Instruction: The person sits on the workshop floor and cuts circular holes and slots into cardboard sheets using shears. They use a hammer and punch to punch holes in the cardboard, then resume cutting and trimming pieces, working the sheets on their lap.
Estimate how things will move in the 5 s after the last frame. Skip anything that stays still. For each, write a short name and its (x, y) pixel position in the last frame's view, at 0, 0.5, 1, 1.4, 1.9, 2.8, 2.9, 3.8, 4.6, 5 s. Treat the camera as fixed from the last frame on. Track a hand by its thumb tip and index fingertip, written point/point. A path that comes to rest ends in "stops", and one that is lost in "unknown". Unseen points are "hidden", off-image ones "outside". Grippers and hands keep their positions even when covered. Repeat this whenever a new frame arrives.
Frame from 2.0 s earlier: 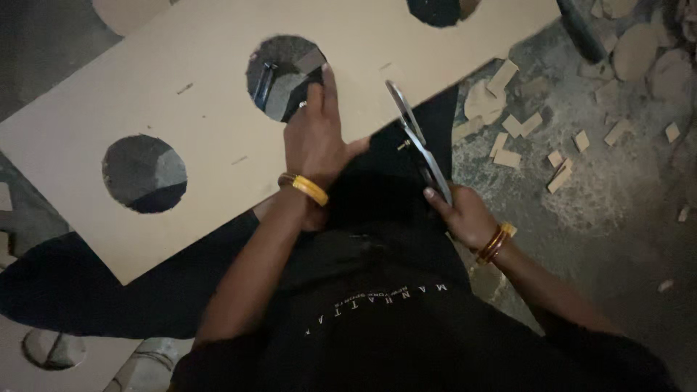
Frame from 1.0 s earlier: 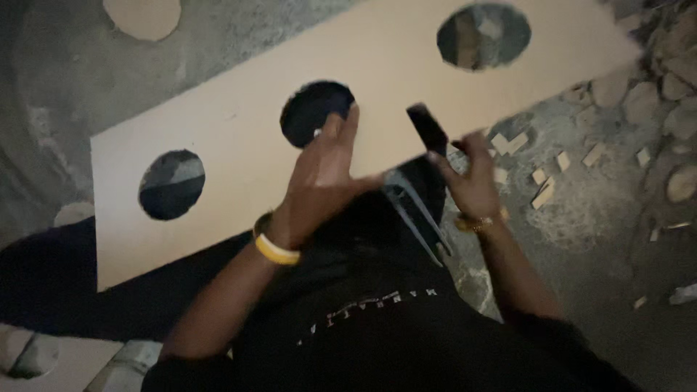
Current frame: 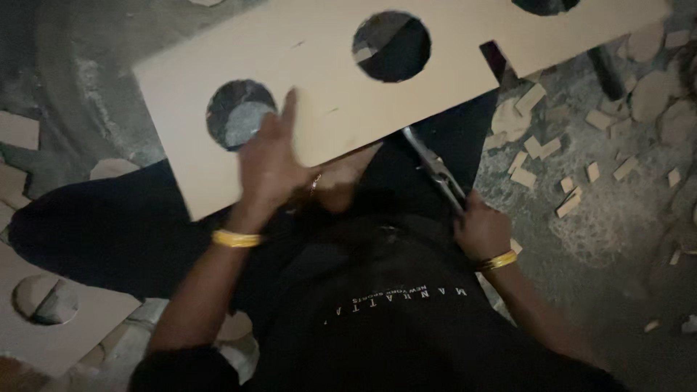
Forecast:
cardboard sheet with three round holes: (390, 49) (413, 47) (416, 55) (418, 56) (430, 64) (429, 66) (428, 66) (428, 52) (433, 47) (441, 54)
metal shears: (440, 174) (445, 179) (449, 174) (449, 173) (452, 174) (447, 170) (447, 169) (452, 172) (449, 165) (448, 162)
left hand: (338, 168)/(287, 90) (380, 130)/(358, 57) (388, 148)/(365, 73) (386, 150)/(367, 76) (391, 150)/(371, 86) (382, 157)/(371, 90) (385, 157)/(372, 90) (408, 140)/(386, 65) (397, 133)/(388, 60) (404, 155)/(386, 75)
right hand: (456, 218)/(469, 202) (456, 233)/(451, 214) (455, 229)/(450, 225) (448, 216)/(452, 217) (457, 217)/(455, 235) (450, 212)/(456, 232) (445, 209)/(456, 231) (454, 216)/(449, 205) (443, 204)/(450, 222) (447, 203)/(449, 216)

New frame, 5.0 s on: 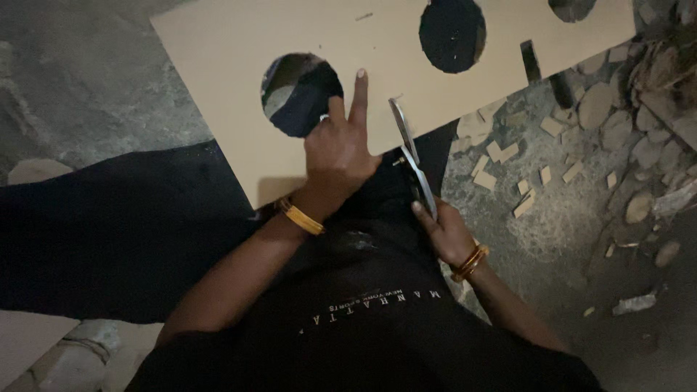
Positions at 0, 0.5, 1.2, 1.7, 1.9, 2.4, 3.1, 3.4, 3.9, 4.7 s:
cardboard sheet with three round holes: (414, 57) (444, 37) (406, 57) (155, 112) (172, 111) (172, 111) (172, 111) (172, 111) outside (111, 60)
metal shears: (417, 163) (415, 165) (375, 197) (376, 197) (379, 197) (395, 183) (400, 178) (401, 176) (394, 163) (422, 183)
left hand: (374, 155)/(358, 74) (383, 154)/(353, 64) (339, 194)/(300, 110) (294, 136)/(251, 84) (324, 178)/(329, 169) (376, 167)/(379, 181) (385, 168)/(386, 185) (389, 172)/(377, 171) outside (311, 159)/(280, 127)
right hand: (415, 203)/(417, 215) (411, 208)/(422, 222) (360, 144)/(356, 130) (426, 223)/(432, 194) (433, 219)/(438, 200) (427, 240)/(423, 231) (426, 241)/(420, 236) (424, 238)/(417, 227) (403, 204)/(413, 222) (426, 227)/(421, 237)

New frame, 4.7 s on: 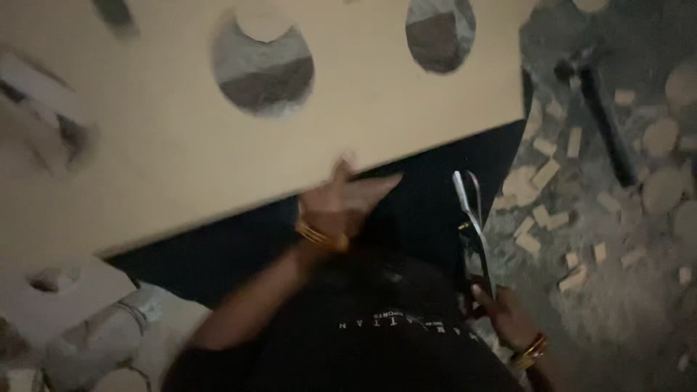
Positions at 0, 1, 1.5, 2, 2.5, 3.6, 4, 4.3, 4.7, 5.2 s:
cardboard sheet with three round holes: (264, 76) (345, 118) (352, 125) (354, 129) (355, 131) (355, 140) (303, 130) (240, 200) (175, 123) (185, 79)
metal shears: (475, 234) (463, 232) (462, 233) (464, 233) (462, 230) (467, 233) (445, 194) (402, 186) (354, 158) (331, 123)
left hand: (376, 186)/(356, 154) (405, 171)/(361, 134) (413, 178)/(364, 140) (414, 181)/(373, 140) (412, 187)/(371, 148) (411, 204)/(373, 168) (380, 186)/(341, 113) (323, 168)/(301, 92) (269, 99)/(251, 31) (297, 120)/(280, 74)
right hand: (472, 281)/(465, 292) (461, 282)/(461, 270) (459, 282)/(461, 264) (460, 281)/(460, 275) (458, 277)/(462, 293) (466, 275)/(468, 290) (443, 241)/(448, 259) (400, 227)/(403, 248) (359, 179)/(368, 204) (350, 160)/(363, 177)

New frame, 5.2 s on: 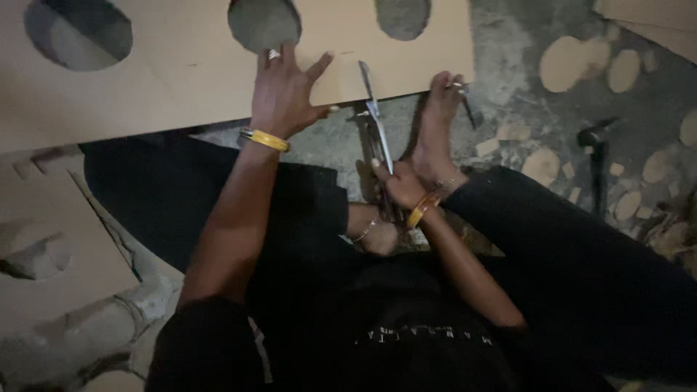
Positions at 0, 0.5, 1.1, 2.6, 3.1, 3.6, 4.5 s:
cardboard sheet with three round holes: (256, 49) (259, 96) (258, 97) hidden hidden hidden (290, 91)
metal shears: (376, 125) (378, 123) (380, 121) (380, 124) (383, 122) (384, 120) (381, 105)
right hand: (375, 163)/(380, 182) (380, 164)/(386, 188) (383, 163)/(390, 185) (380, 163)/(382, 181) (383, 160)/(385, 178) (384, 158)/(393, 181) (382, 143)/(394, 164)

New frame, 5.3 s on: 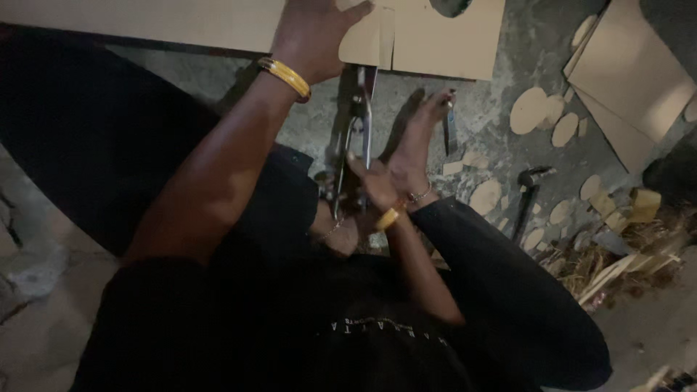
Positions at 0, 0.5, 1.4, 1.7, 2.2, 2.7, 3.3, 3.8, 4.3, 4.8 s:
cardboard sheet with three round holes: (272, 24) outside (425, 1) outside (399, 4) (382, 28) (387, 21) stops
metal shears: (362, 120) (348, 152) (362, 133) (355, 122) (367, 136) (359, 112) (363, 105) (359, 102) (361, 89) (359, 83)
left hand: (338, 51)/(368, 1) (369, 81)/(407, 17) (332, 80)/outside (333, 54)/outside (338, 56)/outside (339, 59)/outside (338, 58)/outside (330, 56)/outside (332, 59)/outside (336, 59)/outside
right hand: (343, 157)/(344, 160) (412, 77)/(416, 56) (345, 154)/(365, 145) (345, 152)/(363, 135) (355, 171)/(355, 178) (346, 160)/(347, 171) (347, 148)/(342, 161) (344, 144)/(344, 167) (346, 133)/(347, 154) (344, 127)/(349, 150)

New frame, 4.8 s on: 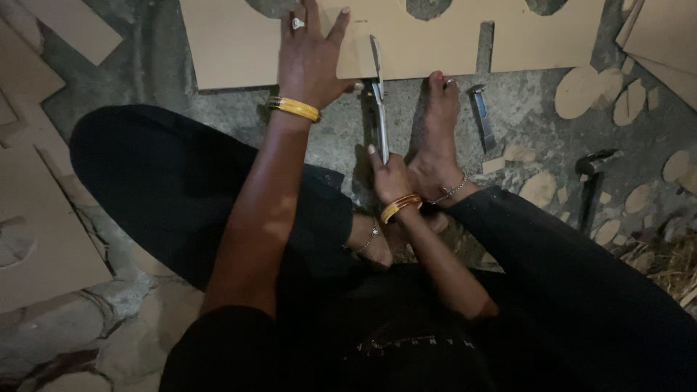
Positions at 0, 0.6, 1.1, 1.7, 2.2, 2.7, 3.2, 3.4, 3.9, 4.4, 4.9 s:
cardboard sheet with three round holes: (401, 33) (401, 30) (401, 31) (403, 38) (409, 47) (408, 45) (407, 43) (407, 41) (410, 35) (417, 22) outside
metal shears: (379, 103) (381, 93) (385, 85) (388, 118) (386, 122) (381, 120) (381, 117) (381, 108) (382, 101) stops
left hand: (355, 82)/(343, 5) (356, 82)/(342, 6) (359, 84)/(343, 10) (346, 86)/(345, 8) (354, 84)/(353, 13) (353, 83)/(356, 13) (354, 85)/(355, 15) (353, 86)/(355, 17) (353, 86)/(355, 21) (354, 78)/(354, 16) (354, 68)/(351, 30)
right hand: (372, 147)/(381, 169) (374, 139)/(385, 159) (376, 126)/(384, 149) (381, 167)/(382, 183) (379, 169)/(387, 186) (377, 164)/(378, 178) (373, 160)/(380, 183) (375, 151)/(385, 173) (378, 146)/(390, 165) (381, 147)/(391, 151) (390, 136)/(425, 78)

